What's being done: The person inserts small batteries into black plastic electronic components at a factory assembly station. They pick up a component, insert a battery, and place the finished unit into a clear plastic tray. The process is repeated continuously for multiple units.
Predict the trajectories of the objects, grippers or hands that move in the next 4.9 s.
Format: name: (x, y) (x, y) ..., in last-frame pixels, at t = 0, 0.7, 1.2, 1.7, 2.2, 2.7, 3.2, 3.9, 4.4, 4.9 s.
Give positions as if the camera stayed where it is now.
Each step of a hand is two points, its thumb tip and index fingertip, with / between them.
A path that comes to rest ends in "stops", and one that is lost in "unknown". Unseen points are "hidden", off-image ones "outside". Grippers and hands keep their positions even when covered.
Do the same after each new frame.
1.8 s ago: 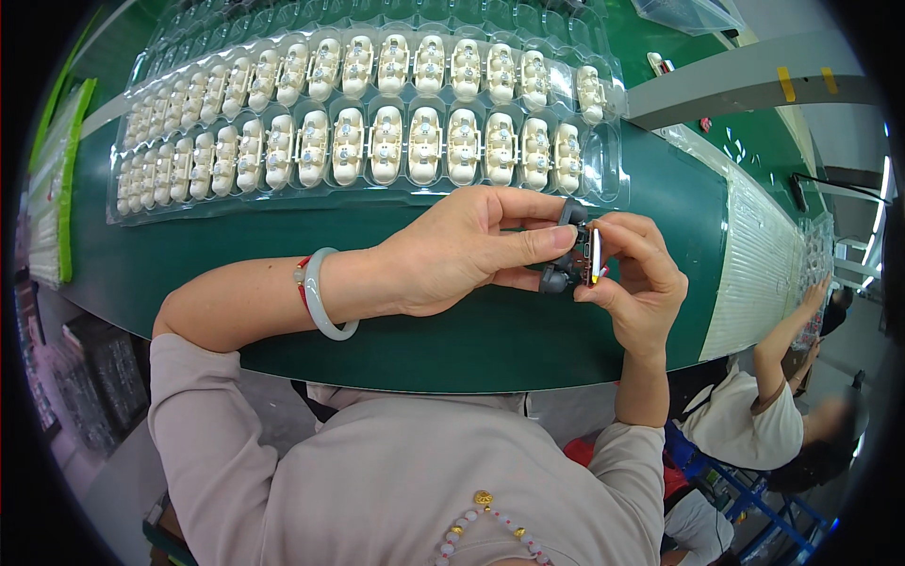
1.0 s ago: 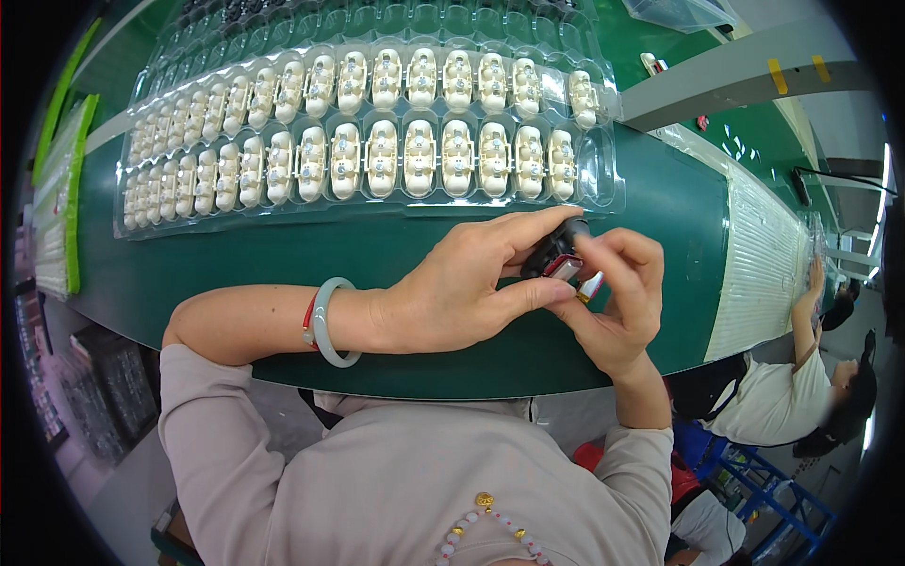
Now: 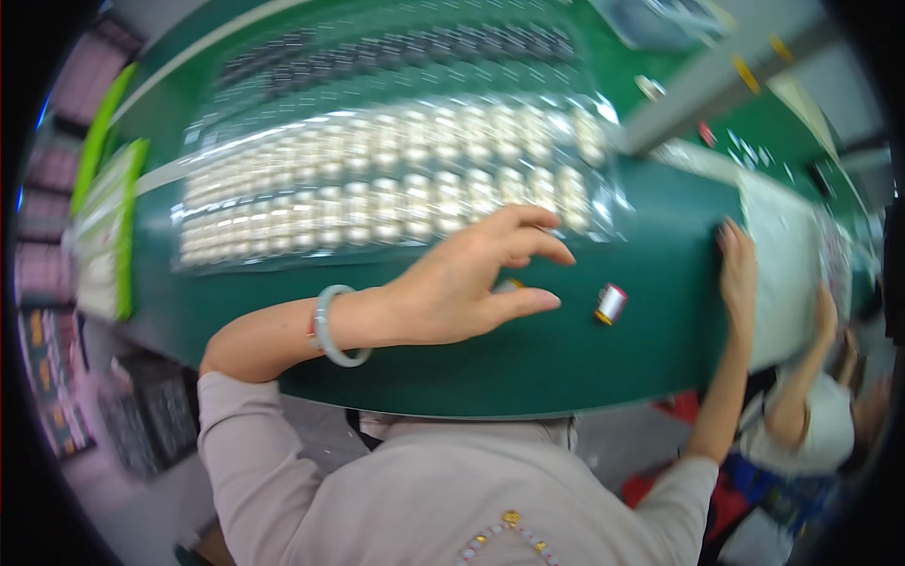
black plastic earbud case insert: (723, 233) (774, 147) stops
red circuit board with battery: (683, 221) (780, 147) stops
red circuit board with battery: (609, 304) (609, 304) (613, 301) (610, 303) (606, 310) (613, 295) (691, 428) hidden hidden hidden
black plastic earbud case insert: hidden hidden hidden hidden (286, 72) (453, 230) (585, 304) (640, 306) (676, 321) (650, 296)
clear tray of red circuit boards: (831, 262) (831, 262) (831, 262) (831, 262) (831, 262) (831, 262) (831, 262) (744, 291) (757, 294) (740, 335)
left hand: (543, 298)/(562, 255) (278, 75)/(259, 86) (272, 69)/(261, 76) (272, 68)/(254, 77) (277, 57)/(270, 56) (448, 216)/(473, 197) (627, 320)/(612, 315) (680, 327)/(660, 320) (700, 348)/(673, 304) (701, 333)/(670, 283)
right hand: (727, 228)/(722, 219) (689, 272)/(702, 251) (599, 322)/(623, 285) (597, 322)/(619, 290) (604, 324)/(625, 295) (594, 314)/(629, 275) (673, 434)/(686, 376) (833, 285)/(832, 289) (836, 293)/(839, 300) (832, 327)/(840, 338)

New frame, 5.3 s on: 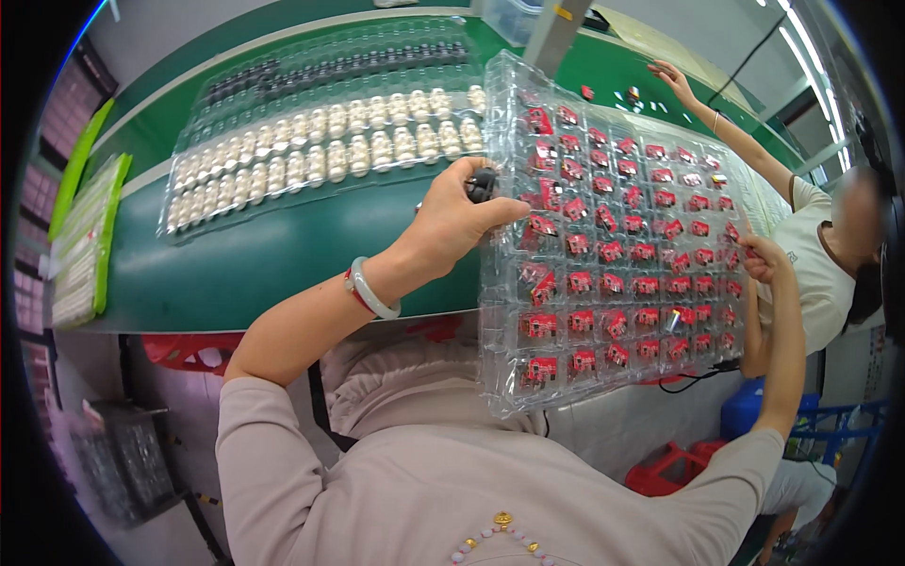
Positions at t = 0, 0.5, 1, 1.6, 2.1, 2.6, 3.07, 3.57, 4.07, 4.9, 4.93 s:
red circuit board with battery: hidden hidden hidden (662, 111) (592, 106) (673, 193) (718, 262) (734, 313) (718, 289) (736, 305) (735, 308)
black plastic earbud case insert: (481, 185) (484, 193) (619, 481) (616, 482) (584, 468) (556, 467) (705, 408) (713, 314) (704, 306) (718, 313) (721, 313)
clear tray of red circuit boards: (622, 233) (604, 226) (608, 295) (615, 321) (584, 302) (550, 301) (633, 308) stops
left hand: (519, 207)/(501, 178) (546, 219)/(518, 212) (621, 460)/(619, 443) (623, 464)/(608, 467) (588, 457)/(565, 458) (557, 457)/(534, 454) (712, 418)/(699, 400) (718, 317)/(715, 312) (705, 304)/(707, 302) (727, 317)/(723, 317) (730, 316)/(725, 315)
right hand: (732, 228)/(740, 234) (736, 207)/(743, 217) (716, 165)/(728, 180) (645, 112)/(663, 112) (573, 115)/(589, 108) (551, 119)/(554, 120) (721, 278)/(707, 259) (732, 321)/(734, 307) (719, 296)/(717, 284) (735, 313)/(738, 295) (733, 318)/(737, 298)

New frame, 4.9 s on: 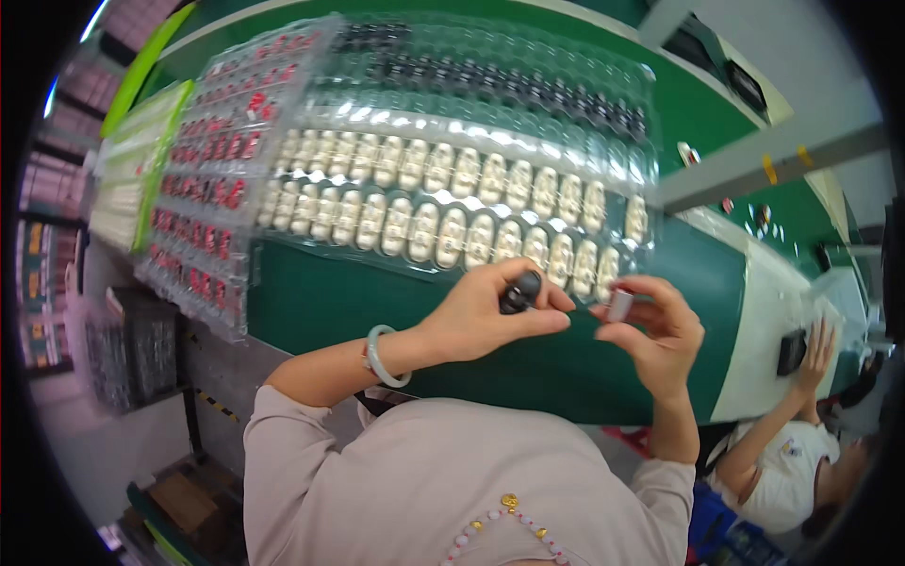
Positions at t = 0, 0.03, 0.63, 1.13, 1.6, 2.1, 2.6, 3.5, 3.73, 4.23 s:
red circuit board with battery: (618, 306) (604, 310) (564, 318) (612, 300) (597, 307) (575, 315) (577, 320) (576, 311) (568, 315) (544, 307)
black plastic earbud case insert: (519, 291) (520, 292) (522, 298) (541, 283) (549, 294) (536, 308) (538, 300) (534, 298) (535, 300) (527, 291)
left hand: (560, 322)/(544, 313) (561, 318)/(549, 310) (562, 345)/(543, 302) (538, 276)/(561, 253) (535, 308)/(553, 264) (529, 290)/(545, 267) (540, 294)/(560, 259) (541, 286)/(564, 269) (544, 291)/(567, 271) (548, 326)/(560, 261)
right hand: (607, 328)/(633, 278) (591, 337)/(619, 283) (558, 347)/(579, 303) (601, 338)/(608, 269) (576, 346)/(604, 281) (561, 346)/(586, 289) (556, 348)/(584, 294) (556, 343)/(574, 287) (549, 344)/(566, 292) (539, 334)/(558, 289)

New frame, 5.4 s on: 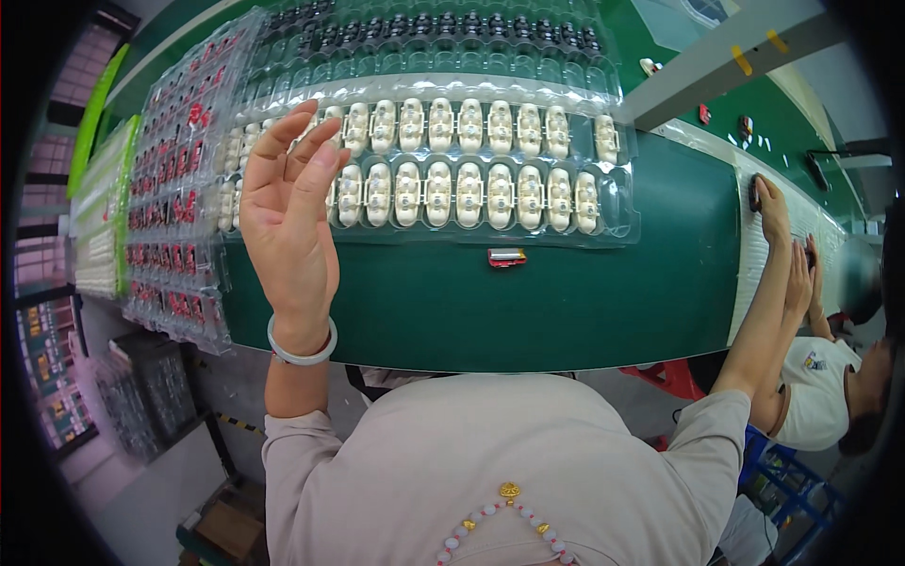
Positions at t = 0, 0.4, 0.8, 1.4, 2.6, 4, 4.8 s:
red circuit board with battery: (506, 258) (518, 258) (529, 261) (532, 266) (592, 193) (566, 248) (561, 230)
black plastic earbud case insert: hidden hidden hidden hidden (297, 27) (491, 220) (530, 238)
left hand: (335, 156)/(311, 113) (503, 277)/(509, 261) (508, 255)/(514, 260) (507, 277)/(505, 243) (298, 18)/(292, 20) (508, 258)/(504, 188) (525, 259)/(538, 212)
right hand: (757, 179)/(751, 176) (772, 193)/(778, 185) (534, 298)/(539, 224) (543, 277)/(511, 238) (603, 216)/(573, 163) (564, 288)/(555, 214) (566, 265)/(552, 200)

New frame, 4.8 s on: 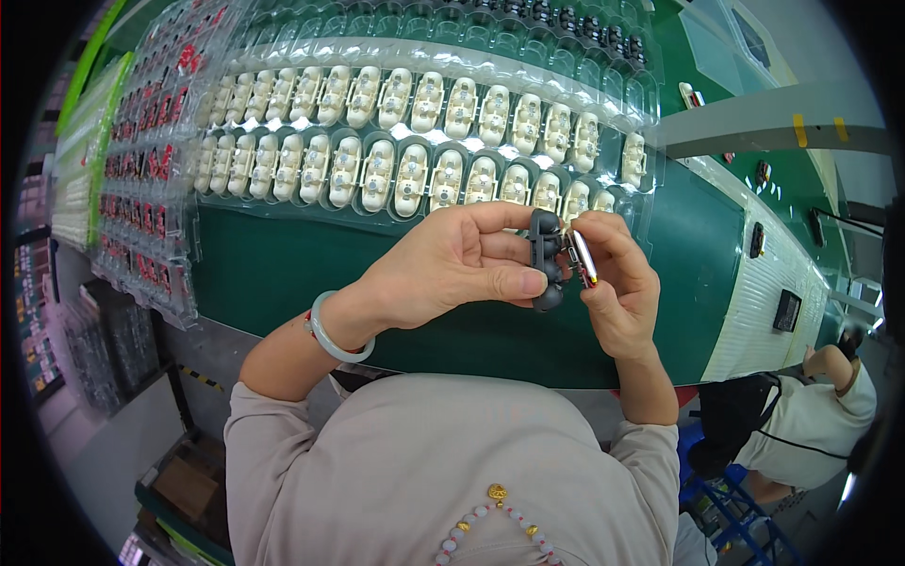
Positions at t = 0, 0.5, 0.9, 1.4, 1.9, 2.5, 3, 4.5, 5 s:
red circuit board with battery: (583, 259) (597, 256) (590, 263) (592, 260) (586, 262) (555, 259) (565, 273) hidden (750, 262)
black plastic earbud case insert: (546, 259) (564, 259) (563, 259) (563, 258) (561, 257) (541, 239) (566, 252) hidden (744, 260)
red circuit board with battery: hidden hidden hidden hidden hidden hidden hidden (174, 83) (502, 288)
left hand: (540, 286)/(557, 229) (544, 283)/(558, 232) (542, 286)/(556, 233) (542, 286)/(560, 234) (540, 288)/(558, 233) (544, 294)/(554, 218) (542, 300)/(574, 225) (169, 107)/(174, 104) (474, 294)/(491, 310)
right hand: (578, 296)/(577, 222) (577, 289)/(580, 221) (558, 300)/(574, 228) (562, 302)/(576, 225) (554, 305)/(572, 230) (541, 288)/(567, 246) (549, 304)/(565, 230) (699, 249)/(712, 226) (481, 331)/(513, 253)

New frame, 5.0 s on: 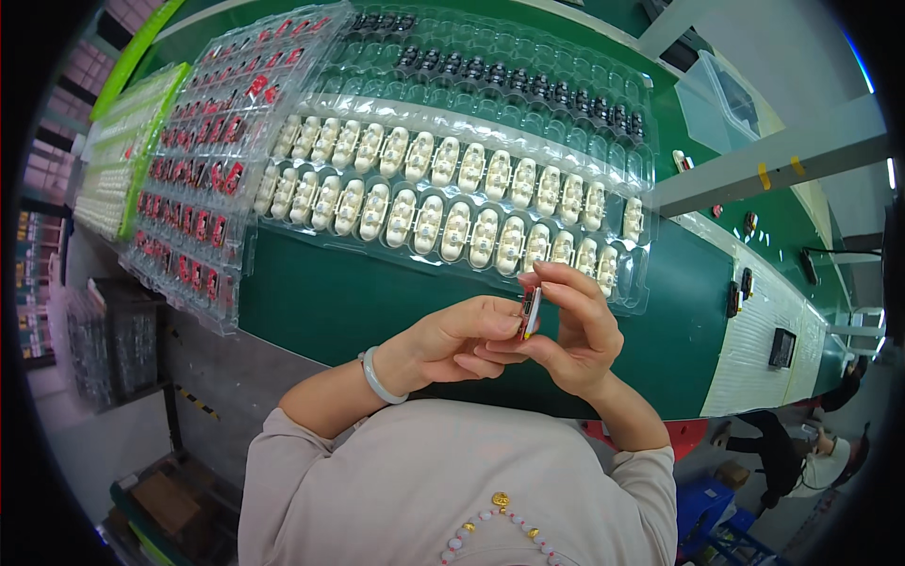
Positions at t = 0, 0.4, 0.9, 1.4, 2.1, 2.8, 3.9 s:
red circuit board with battery: (530, 313) (583, 279) (554, 254) (552, 250) (536, 244) (585, 236) (569, 258)
black plastic earbud case insert: hidden hidden (402, 61) (403, 58) (433, 90) (486, 152) (541, 253)
left hand: (509, 316)/(520, 332) (491, 187)/(482, 165) (408, 63)/(383, 53) (410, 55)/(385, 59) (385, 39)/(371, 46) (471, 129)/(489, 126) (520, 245)/(540, 222)
right hand: (511, 348)/(540, 284) (564, 312)/(590, 258) (545, 281)/(564, 237) (541, 277)/(557, 234) (523, 270)/(538, 231) (586, 265)/(588, 220) (557, 287)/(583, 235)

